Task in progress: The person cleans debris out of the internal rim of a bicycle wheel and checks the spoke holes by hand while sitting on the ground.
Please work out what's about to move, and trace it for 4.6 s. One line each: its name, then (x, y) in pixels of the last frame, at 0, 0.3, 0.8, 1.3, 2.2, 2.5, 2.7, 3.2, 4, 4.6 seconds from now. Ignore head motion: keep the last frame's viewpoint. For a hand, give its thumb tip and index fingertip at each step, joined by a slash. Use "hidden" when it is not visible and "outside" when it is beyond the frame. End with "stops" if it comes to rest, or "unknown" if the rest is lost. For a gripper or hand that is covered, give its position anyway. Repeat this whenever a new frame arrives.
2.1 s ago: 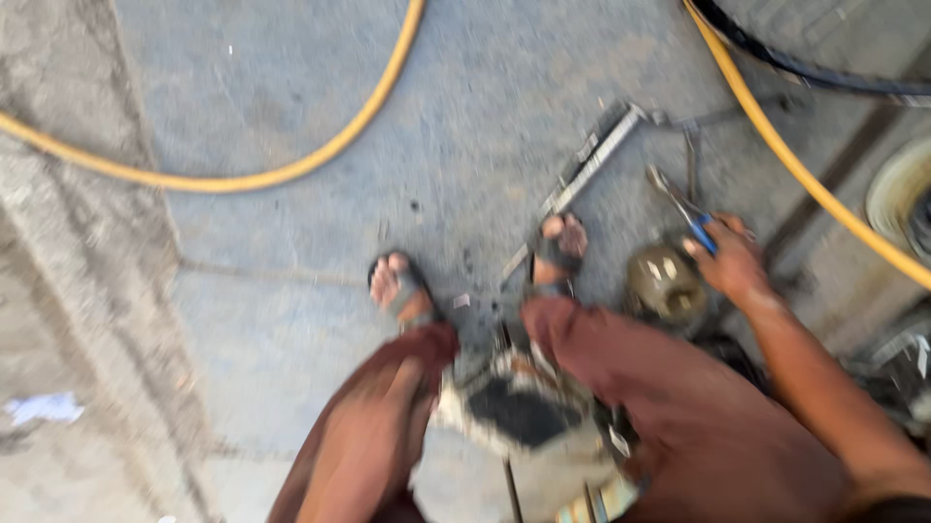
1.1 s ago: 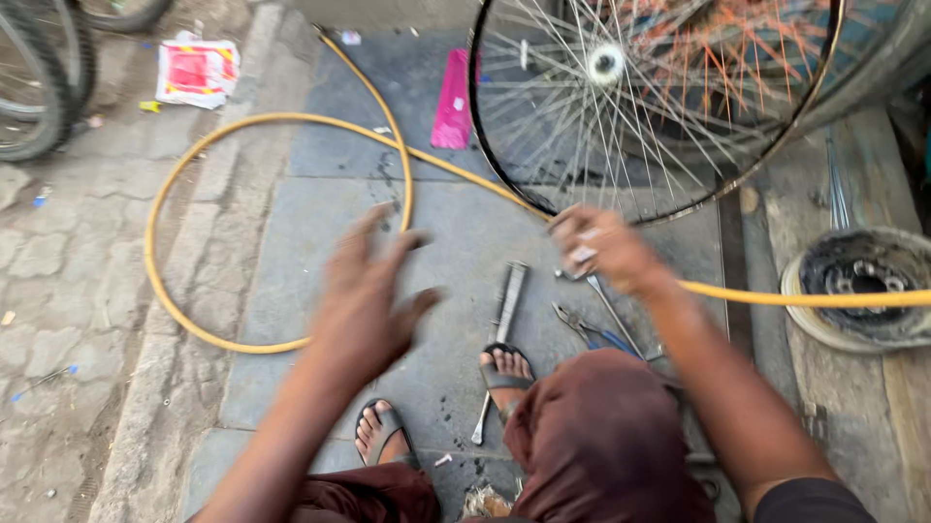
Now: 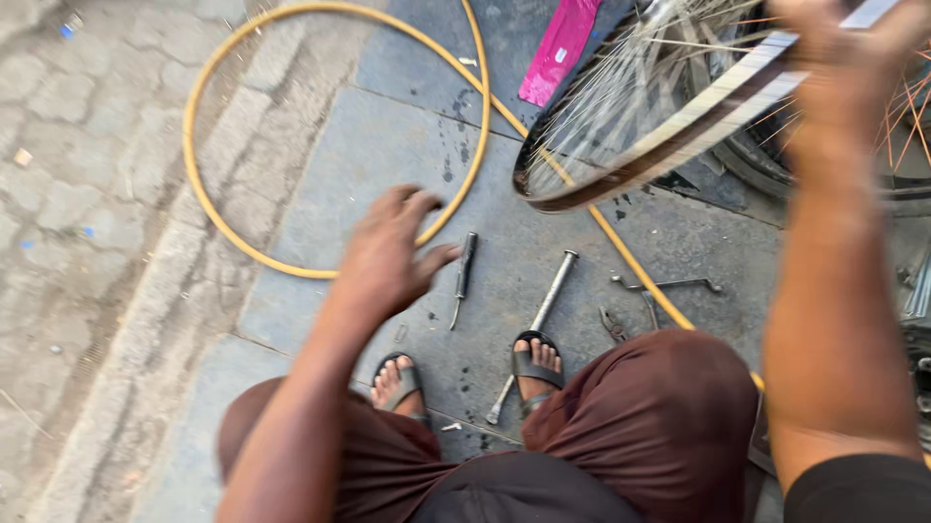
bicycle wheel with rusty rim: (676, 87) (574, 79) (551, 167) (479, 245) (513, 195) (508, 213) (502, 217) (493, 233) (501, 243) (500, 248)
round metal spoke key: hidden hidden hidden hidden (511, 259) (471, 266) (461, 275) (436, 279) (431, 299) (421, 283)
left hand: (456, 252)/(434, 200) (520, 257)/(456, 164) (528, 291)/(478, 221) (465, 225)/(420, 157) (423, 282)/(413, 269) (408, 269)/(396, 243) (396, 282)/(361, 231) (370, 289)/(340, 240) (375, 303)/(345, 253) (375, 297)/(352, 244)
right hand: (814, 7)/outside (514, 160)/(568, 75) (646, 119)/(608, 151) (736, 72)/(709, 96) (482, 296)/(521, 259) (441, 301)/(478, 237) (440, 307)/(470, 241) (420, 313)/(422, 257) (461, 309)/(396, 274) (430, 331)/(395, 253)

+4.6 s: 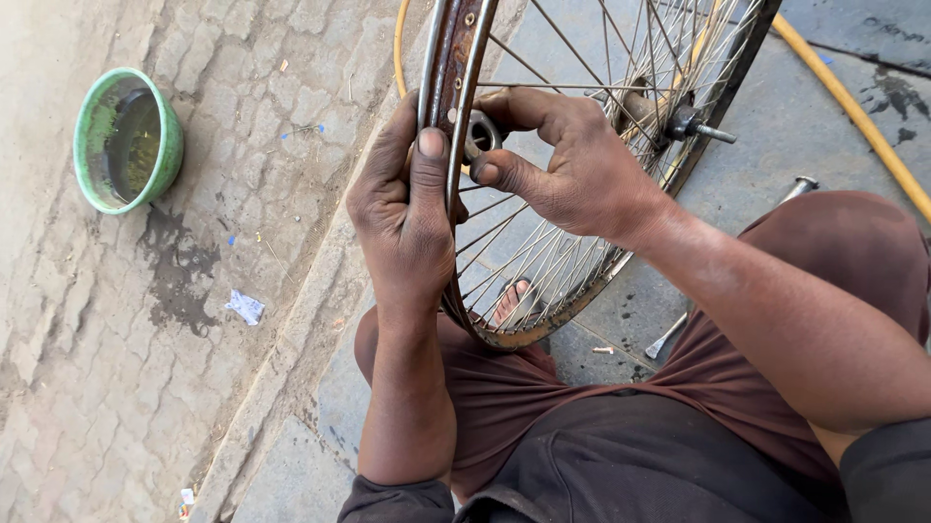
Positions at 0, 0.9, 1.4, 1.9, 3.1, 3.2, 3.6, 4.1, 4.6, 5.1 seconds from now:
bicycle wheel with rusty rim: (604, 131) (578, 113) (563, 109) (554, 106) (541, 106) (537, 110) (530, 109) (539, 114) (561, 107) (590, 114)
round metal spoke key: (482, 137) (526, 117) (537, 116) (526, 117) hidden hidden (531, 134) (535, 128) (529, 192) (511, 184)
left hand: (430, 139)/(421, 91) (470, 112)/(455, 73) (463, 120)/(467, 65) (459, 128)/(445, 60) (456, 144)/(442, 56) (450, 154)/(437, 53) (412, 144)/(461, 81) (416, 131)/(462, 72) (446, 131)/(456, 66) (437, 138)/(445, 74)
right hand: (475, 180)/(467, 109) (481, 117)/(489, 91) (527, 131)/(504, 126) (503, 137)/(492, 110) (517, 152)/(520, 124) (514, 132)/(529, 112) (528, 145)/(500, 122) (497, 138)/(521, 114) (541, 192)/(538, 158) (517, 210)/(497, 158)

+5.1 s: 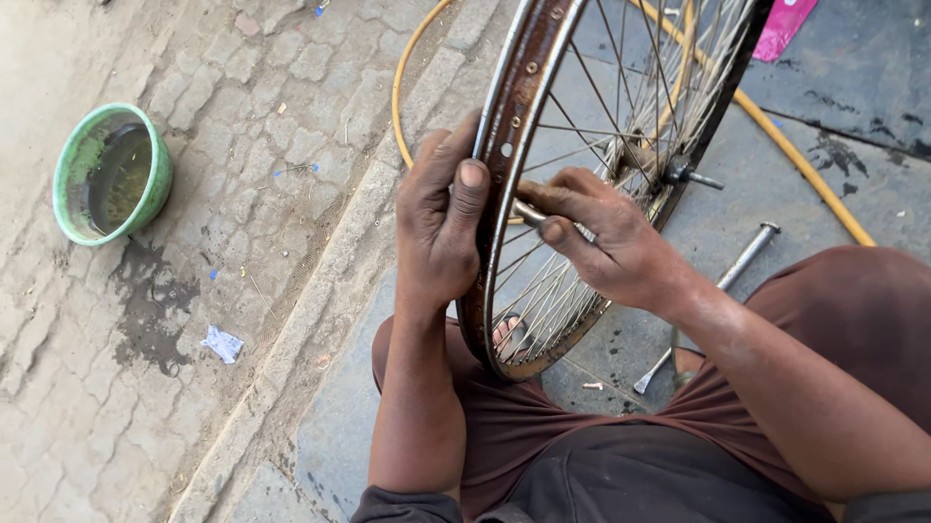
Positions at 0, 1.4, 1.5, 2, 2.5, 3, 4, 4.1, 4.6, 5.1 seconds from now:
bicycle wheel with rusty rim: (611, 153) (629, 172) (629, 174) (623, 173) (620, 179) (606, 182) (605, 172) (606, 170) (585, 178) (582, 179)
round metal spoke key: (529, 214) (520, 226) (522, 225) (533, 225) (542, 226) (578, 187) (555, 210) (555, 208) (570, 204) (582, 211)
left hand: (478, 165)/(484, 113) (497, 173)/(482, 128) (495, 171)/(480, 128) (493, 167)/(478, 123) (495, 166)/(482, 124) (493, 165)/(478, 120) (492, 157)/(477, 112) (491, 159)/(476, 114) (524, 157)/(502, 110) (546, 175)/(528, 123)
right hand: (537, 236)/(516, 191) (530, 248)/(506, 215) (526, 257)/(507, 212) (531, 249)/(520, 207) (555, 212)/(543, 198) (588, 185)/(573, 153) (559, 205)/(551, 185) (557, 195)/(549, 175) (577, 221)/(563, 188) (582, 203)/(565, 221)

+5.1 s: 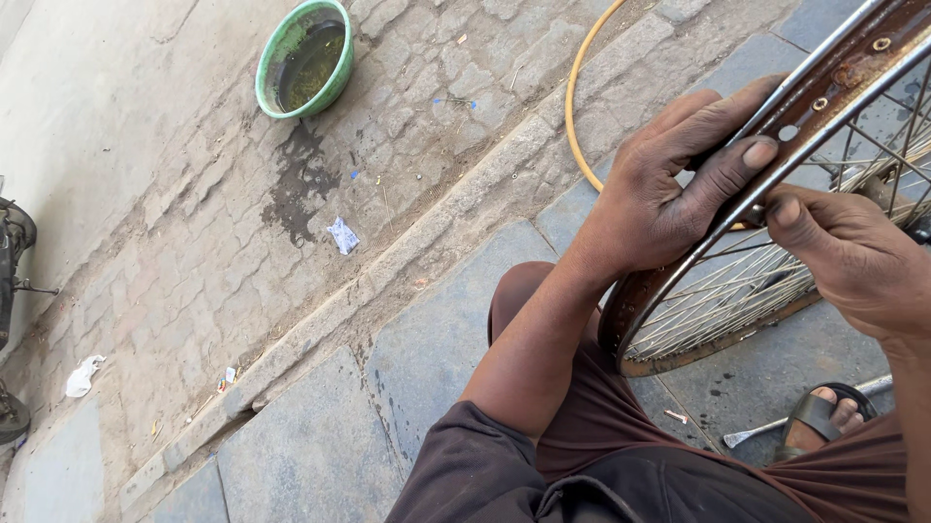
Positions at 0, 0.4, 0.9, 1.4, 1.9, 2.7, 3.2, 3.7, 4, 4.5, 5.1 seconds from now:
bicycle wheel with rusty rim: (807, 174) (829, 169) (878, 156) (865, 163) (863, 173) (867, 188) (863, 191) (837, 196) (837, 198) (836, 201) (852, 202)
round metal spoke key: (756, 215) (743, 235) (710, 242) (712, 232) (692, 213) (685, 210) (694, 210) (701, 205) (693, 206) (698, 208) (711, 209)
left hand: (764, 159)/(761, 95) (769, 162)/(772, 101) (736, 152)/(744, 103) (720, 150)/(747, 96) (690, 136)/(707, 90) (687, 148)/(681, 83) (688, 149)/(684, 84) (679, 140)/(672, 85) (683, 141)/(673, 91) (686, 145)/(678, 82) (683, 147)/(688, 83)
right hand: (763, 206)/(726, 222) (752, 239)/(746, 205) (713, 252)/(707, 210) (697, 240)/(716, 201) (715, 222)/(674, 208) (708, 224)/(669, 190) (726, 217)/(677, 203) (670, 242)/(718, 201) (664, 245)/(716, 185) (673, 248)/(723, 193) (721, 217)/(690, 195)

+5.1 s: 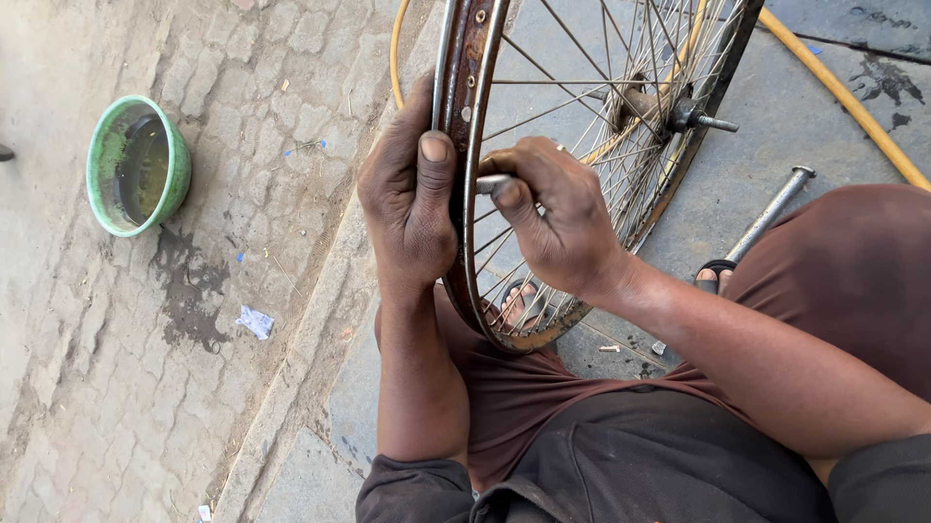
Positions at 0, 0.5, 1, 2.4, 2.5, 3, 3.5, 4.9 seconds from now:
bicycle wheel with rusty rim: (599, 131) (582, 127) (594, 126) (598, 130) (598, 128) (600, 135) (585, 133) (563, 88)
round metal spoke key: (493, 185) (493, 176) (490, 190) (499, 191) (498, 189) (508, 182) (496, 209) hidden
left hand: (437, 142)/(427, 79) (451, 132)/(427, 72) (449, 140)/(433, 76) (452, 142)/(440, 79) (451, 146)/(437, 88) (453, 146)/(438, 82) (438, 137)/(420, 83) (502, 155)/(531, 146)
right hand: (492, 193)/(481, 176) (491, 145)/(478, 190) (500, 200)/(471, 185) (479, 229)/(484, 152) (480, 230)/(486, 155) (497, 215)/(497, 150) (490, 241)/(503, 194) (512, 194)/(535, 152)

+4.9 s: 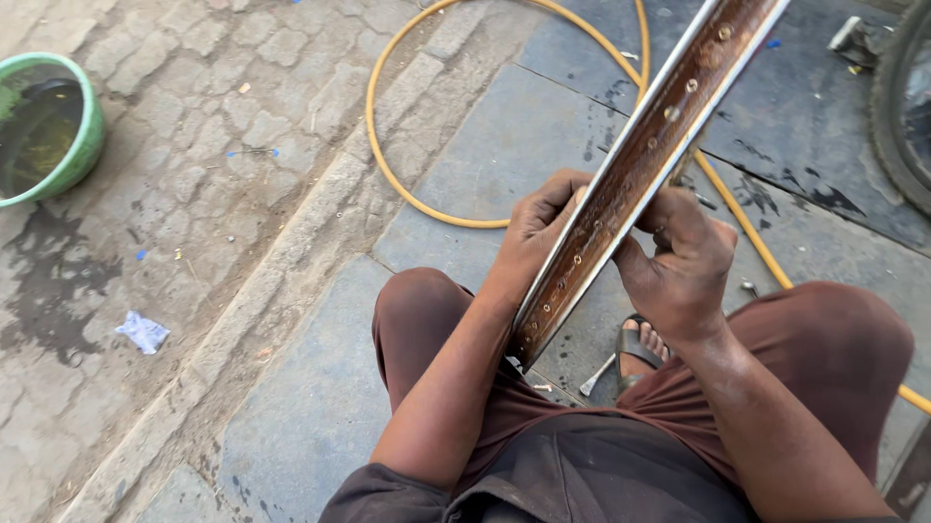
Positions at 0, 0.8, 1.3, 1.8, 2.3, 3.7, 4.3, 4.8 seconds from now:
bicycle wheel with rusty rim: (655, 153) (684, 135) (684, 151) (681, 156) (673, 164) (687, 160) (696, 157) (685, 154)
round metal spoke key: hidden hidden (633, 186) (626, 182) (625, 200) (609, 210) stops
left hand: (585, 195)/(607, 194) (595, 206)/(588, 160) (579, 207)/(560, 165) (575, 208)/(553, 169) (560, 202)/(539, 165) (574, 202)/(555, 163) (583, 203)/(565, 167) (576, 196)/(559, 162)
right hand: (600, 229)/(627, 198) (622, 211)/(637, 168) (625, 192)/(636, 169) (619, 196)/(624, 172) (602, 231)/(640, 188) (621, 228)/(607, 194) (622, 226)/(617, 194) (603, 235)/(610, 193)

